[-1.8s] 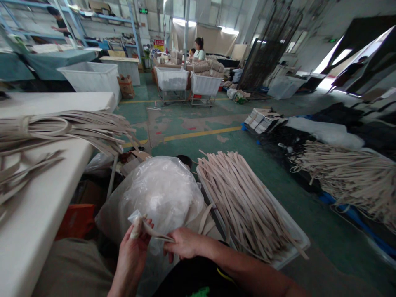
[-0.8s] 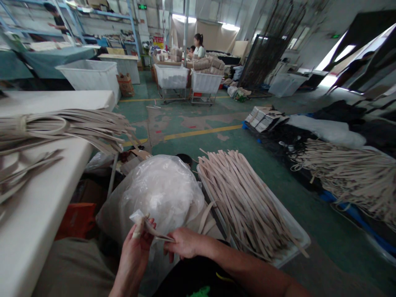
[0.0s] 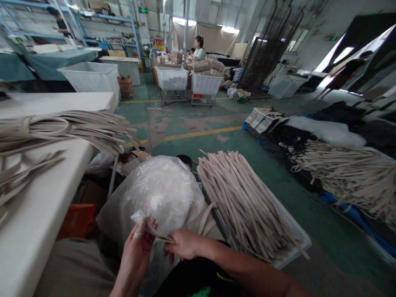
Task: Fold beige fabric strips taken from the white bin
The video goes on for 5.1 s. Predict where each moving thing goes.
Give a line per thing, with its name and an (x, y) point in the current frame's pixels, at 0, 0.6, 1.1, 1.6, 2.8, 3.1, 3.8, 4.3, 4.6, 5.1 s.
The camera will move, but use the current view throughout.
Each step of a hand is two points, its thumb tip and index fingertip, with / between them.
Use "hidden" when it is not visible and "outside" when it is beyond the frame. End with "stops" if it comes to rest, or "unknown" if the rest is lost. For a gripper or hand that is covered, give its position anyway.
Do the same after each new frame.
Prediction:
left hand: (146, 221)/(147, 219) (147, 220)/(148, 218) (147, 221)/(148, 218) (149, 222)/(149, 218) (149, 224)/(152, 219) (149, 225)/(152, 219) (152, 223)/(152, 219) stops

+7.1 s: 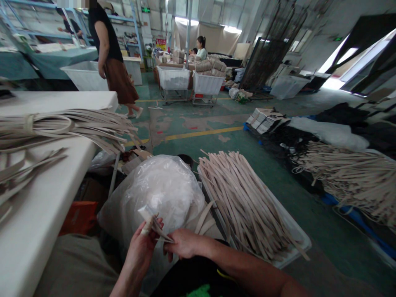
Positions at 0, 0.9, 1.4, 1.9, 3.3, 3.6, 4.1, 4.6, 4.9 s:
beige fabric strip with clear plastic sleeve: (158, 229) (158, 229) (158, 229) (159, 229) (159, 229) (159, 226) (160, 226) (151, 223) (150, 219)
left hand: (156, 221)/(155, 217) (156, 221)/(156, 217) (156, 221)/(156, 217) (157, 220)/(156, 217) (157, 221)/(156, 217) (157, 222)/(156, 217) (159, 224)/(162, 222) (144, 218)/(143, 215) (158, 224)/(159, 222)
right hand: (167, 251)/(164, 258) (168, 251)/(165, 257) (168, 250)/(164, 257) (169, 250)/(164, 257) (168, 250)/(164, 257) (165, 246)/(162, 255) (160, 248)/(160, 255) (170, 232)/(167, 241) (162, 229)/(162, 241)

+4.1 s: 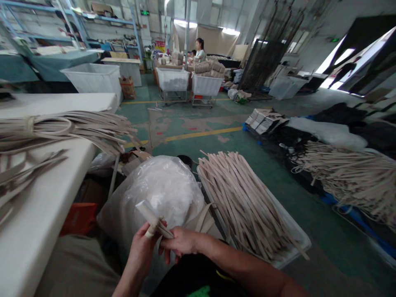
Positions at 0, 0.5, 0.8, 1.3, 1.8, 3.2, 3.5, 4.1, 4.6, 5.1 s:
beige fabric strip with clear plastic sleeve: (160, 226) (150, 223) (150, 219) (150, 219) (154, 224) (163, 205) (150, 225) (145, 221) stops
left hand: (159, 224)/(162, 222) (143, 219)/(142, 216) (157, 224)/(159, 223) (157, 223)/(161, 221) (151, 222)/(153, 217) (162, 226)/(166, 219) (143, 217)/(145, 212) (154, 224)/(157, 219) (140, 219)/(145, 215) (142, 221)/(148, 216)
right hand: (160, 248)/(159, 255) (169, 232)/(167, 241) (161, 229)/(162, 242) (163, 225)/(166, 236) (165, 225)/(168, 237) (166, 208)/(168, 217) (159, 228)/(163, 235) (154, 225)/(154, 235) (156, 235)/(162, 242) (157, 231)/(161, 240)

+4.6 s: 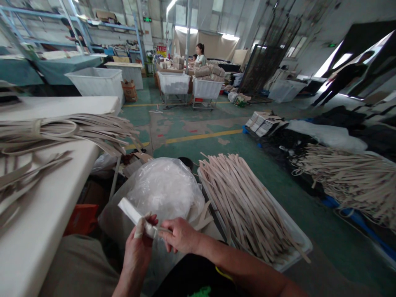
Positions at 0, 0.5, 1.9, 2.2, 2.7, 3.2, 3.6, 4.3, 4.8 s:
left hand: (142, 219)/(147, 216) (145, 221)/(149, 217) (144, 218)/(144, 213) (149, 218)/(149, 215) (148, 218)/(148, 214) (148, 221)/(151, 215) (149, 221)/(152, 215) stops

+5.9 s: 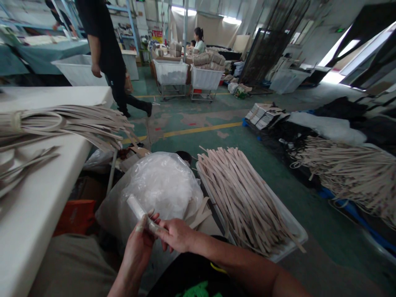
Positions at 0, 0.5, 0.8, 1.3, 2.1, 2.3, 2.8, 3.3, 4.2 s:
left hand: (147, 219)/(152, 213) (147, 219)/(153, 213) (147, 219)/(152, 213) (147, 219)/(152, 213) (148, 219)/(152, 213) (148, 219)/(152, 213) (148, 219)/(152, 213) (148, 219)/(153, 213) (142, 217)/(144, 212)

